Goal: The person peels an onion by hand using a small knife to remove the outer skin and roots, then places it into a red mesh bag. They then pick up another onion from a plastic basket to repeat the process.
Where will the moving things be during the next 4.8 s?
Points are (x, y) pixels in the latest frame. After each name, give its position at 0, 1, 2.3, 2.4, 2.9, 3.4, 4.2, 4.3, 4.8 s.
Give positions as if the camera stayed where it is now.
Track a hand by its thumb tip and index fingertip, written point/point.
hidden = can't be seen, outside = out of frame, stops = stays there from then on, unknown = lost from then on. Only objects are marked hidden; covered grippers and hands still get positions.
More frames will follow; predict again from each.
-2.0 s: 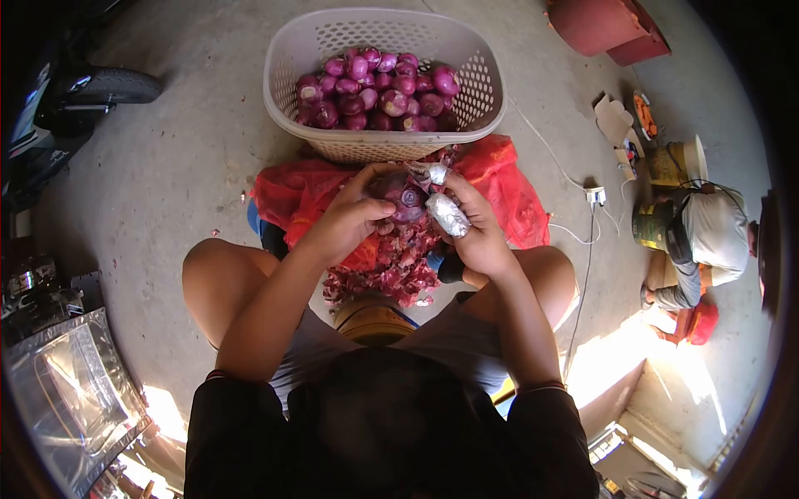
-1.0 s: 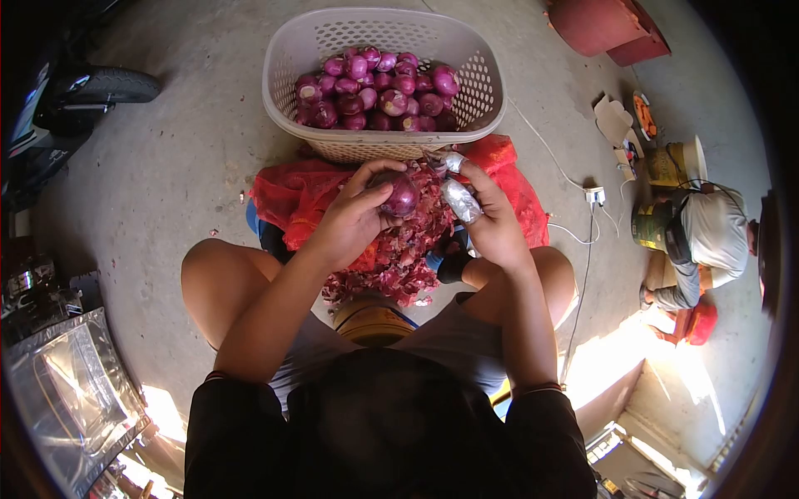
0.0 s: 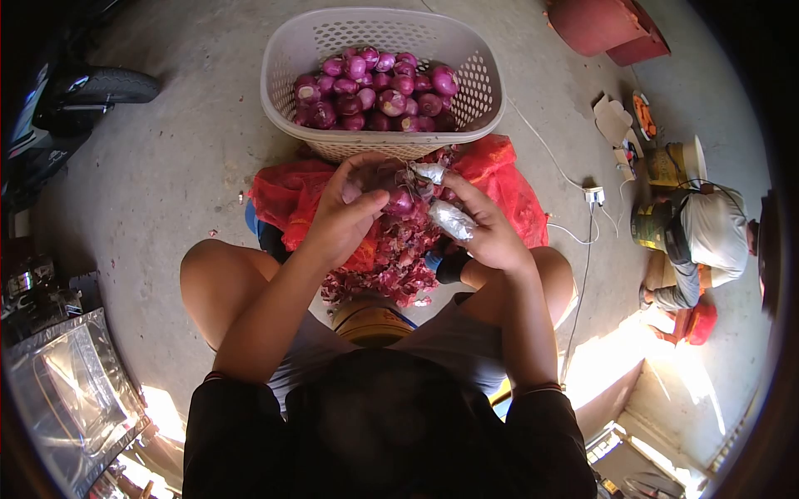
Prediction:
red onion: (393, 193) (391, 190) (391, 196) (389, 197) (387, 198) (388, 200) (379, 202) (379, 203) (373, 199)
small knife: (431, 192) (427, 193) (412, 189) (412, 190) (410, 188) (408, 187) (407, 199) (407, 201) (398, 197)
left hand: (379, 185)/(385, 153) (381, 187)/(389, 157) (369, 184)/(393, 164) (367, 182)/(394, 168) (356, 170)/(393, 175) (362, 170)/(399, 179) (346, 166)/(391, 180) (350, 166)/(394, 185) (349, 157)/(384, 172)
right hand: (434, 216)/(428, 176) (436, 215)/(438, 168) (418, 221)/(417, 180) (418, 221)/(416, 178) (418, 219)/(415, 176) (416, 207)/(409, 174) (416, 227)/(411, 182) (417, 230)/(411, 184) (405, 230)/(402, 179)

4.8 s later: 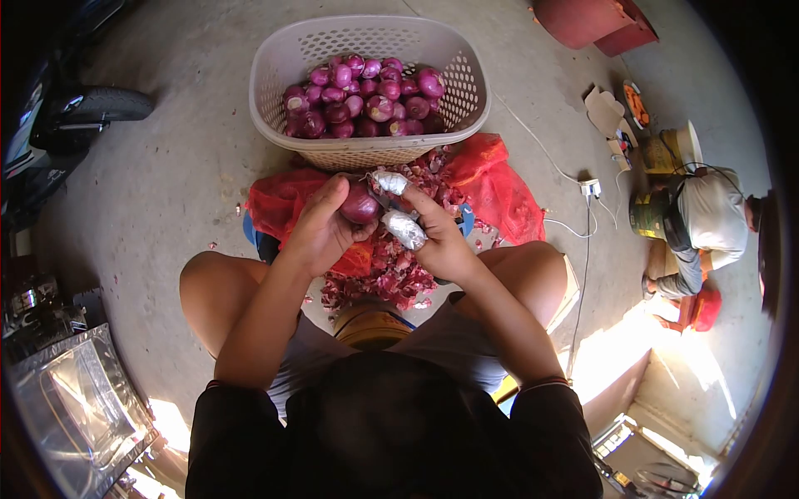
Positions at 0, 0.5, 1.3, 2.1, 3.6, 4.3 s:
red onion: (358, 203) (353, 212) (363, 195) (362, 196) (359, 180) (355, 178)
small knife: (382, 201) (384, 213) (417, 192) (413, 206) (423, 205) (413, 199)
left hand: (332, 164)/(368, 177) (338, 175)/(364, 200) (332, 182)/(365, 173) (343, 184)/(366, 173) (356, 193)/(353, 152) (337, 179)/(350, 153)
right hand: (392, 232)/(385, 183) (400, 238)/(381, 193) (414, 217)/(405, 176) (405, 227)/(392, 188) (409, 226)/(410, 180) (403, 223)/(402, 179)

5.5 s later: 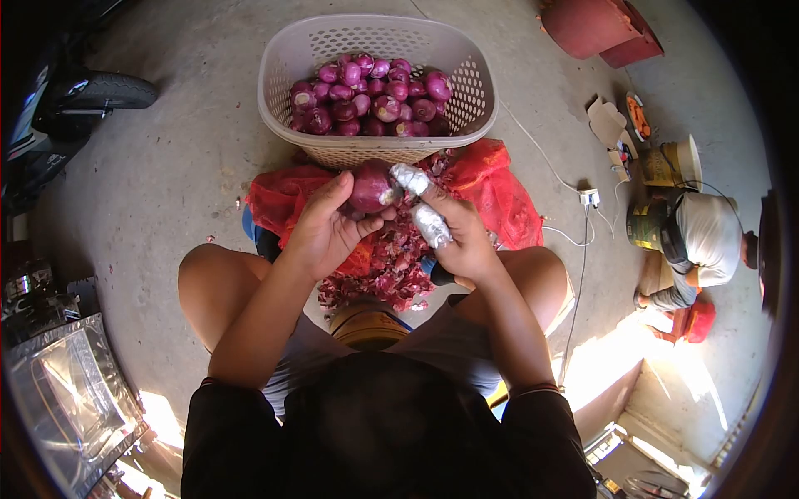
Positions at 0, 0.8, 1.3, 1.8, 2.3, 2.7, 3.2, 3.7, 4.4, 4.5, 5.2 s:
red onion: (372, 187) (367, 182) (366, 180) (365, 179) (380, 190) (386, 196) (383, 195) (371, 180) (373, 181) (374, 183) (369, 177)
left hand: (338, 173)/(371, 174) (364, 191)/(356, 160) (377, 202)/(353, 154) (376, 197)/(358, 149) (391, 218)/(380, 161) (398, 228)/(392, 170) (388, 220)/(385, 170) (380, 205)/(366, 164) (375, 190)/(358, 165) (369, 185)/(360, 167) (349, 173)/(358, 175)
right hand: (418, 221)/(409, 180) (425, 236)/(408, 183) (417, 223)/(415, 183) (433, 219)/(420, 180) (418, 222)/(423, 194) (410, 224)/(416, 212) (418, 223)/(418, 203) (421, 230)/(414, 187) (409, 228)/(412, 188) (407, 227)/(410, 188) (403, 230)/(410, 194)

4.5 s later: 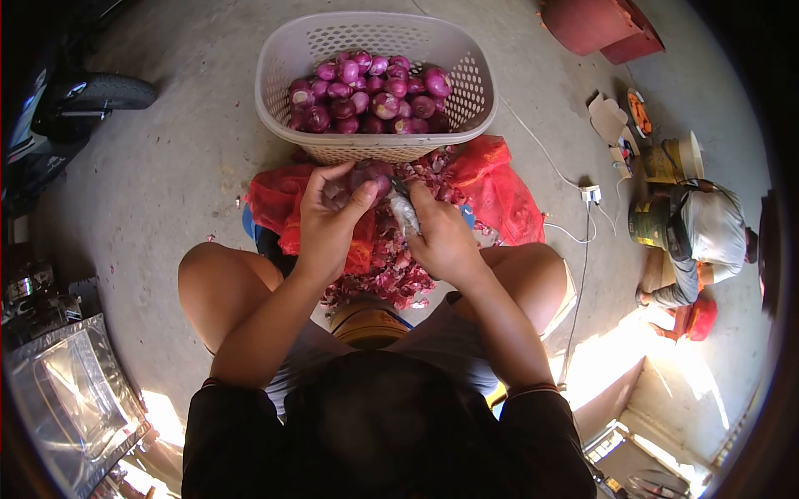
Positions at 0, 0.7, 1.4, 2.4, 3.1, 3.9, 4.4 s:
small knife: (399, 187) (393, 192) (417, 180) (416, 202) (418, 202) (418, 205) (412, 209)
left hand: (366, 183)/(356, 165) (344, 171)/(354, 173) (368, 187)/(360, 147) (382, 203)/(383, 162) (382, 206)/(381, 159) (383, 207)/(382, 158) (377, 202)/(369, 154)
right hand: (405, 225)/(408, 185) (401, 228)/(407, 192) (434, 212)/(426, 176) (418, 227)/(423, 211) (414, 229)/(416, 200) (418, 232)/(412, 203) (415, 233)/(418, 207)

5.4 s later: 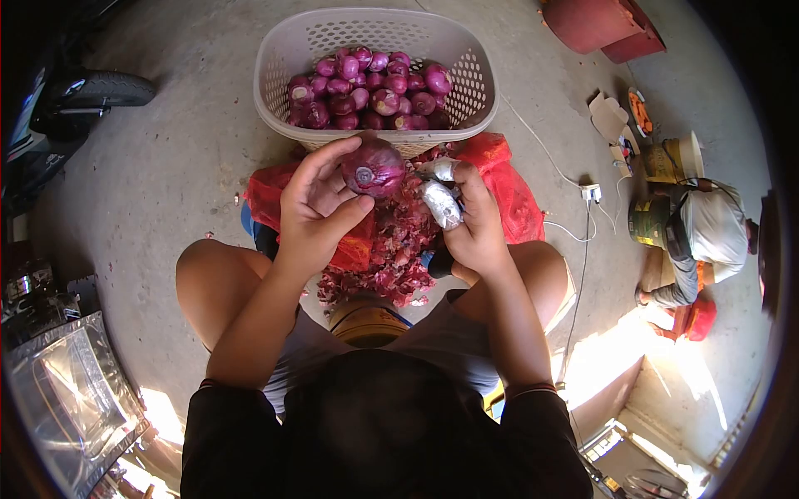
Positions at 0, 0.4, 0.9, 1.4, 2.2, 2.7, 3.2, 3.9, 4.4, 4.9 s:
red onion: (373, 168) (375, 174) (376, 177) (385, 183) (381, 185) (387, 192) (383, 190) (381, 189) (374, 186) (362, 180)
small knife: (426, 177) (421, 186) (420, 186) (418, 199) (417, 191) (421, 199) (431, 209) (413, 211) (402, 219) (394, 230)
left hand: (370, 200)/(356, 138) (370, 205)/(365, 137) (376, 202)/(368, 140) (386, 208)/(378, 150) (357, 203)/(371, 151) (365, 214)/(379, 153) (360, 211)/(371, 153) (365, 214)/(368, 152) (353, 205)/(367, 145) (342, 188)/(359, 142)
right hand: (433, 206)/(433, 171) (428, 214)/(426, 182) (427, 213)/(424, 180) (416, 221)/(420, 188) (413, 217)/(414, 188) (404, 225)/(402, 207) (405, 218)/(430, 201) (396, 233)/(425, 206) (395, 234)/(416, 217) (394, 245)/(404, 228)

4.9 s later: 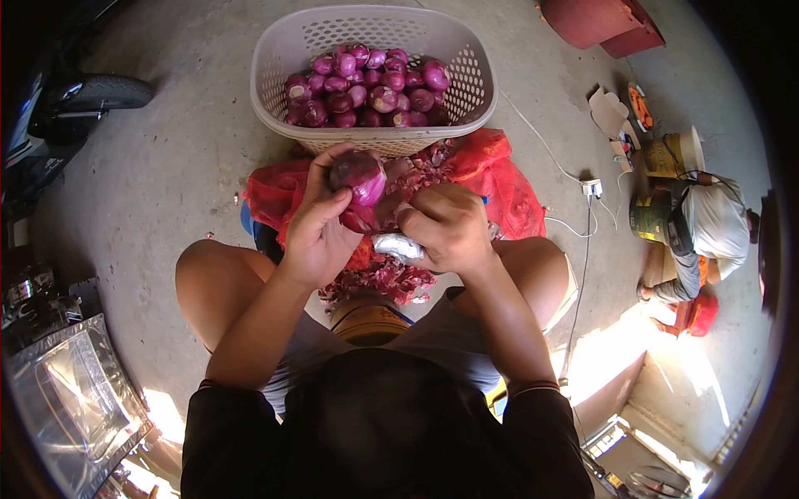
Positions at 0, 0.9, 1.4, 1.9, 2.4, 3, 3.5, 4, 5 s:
red onion: (358, 178) (347, 172) (343, 170) (333, 164) (337, 171) (351, 179) (361, 184) (359, 182) (377, 194)
small knife: (392, 228) (390, 231) (389, 236) (401, 210) (414, 186) (401, 188) (404, 179) (428, 178) (420, 187)
left hand: (338, 186)/(354, 140) (331, 167)/(346, 144) (315, 160)/(347, 144) (311, 153)/(323, 149) (333, 175)/(327, 155) (369, 194)/(325, 182) (378, 200)/(334, 187) (374, 198)/(330, 185) (351, 195)/(376, 148)
right hand: (392, 243)/(402, 226) (396, 245)/(414, 233) (398, 252)/(407, 237) (414, 240)/(432, 230) (403, 214)/(411, 176) (397, 213)/(420, 170) (396, 206)/(409, 172) (413, 203)/(433, 164) (421, 214)/(422, 174)

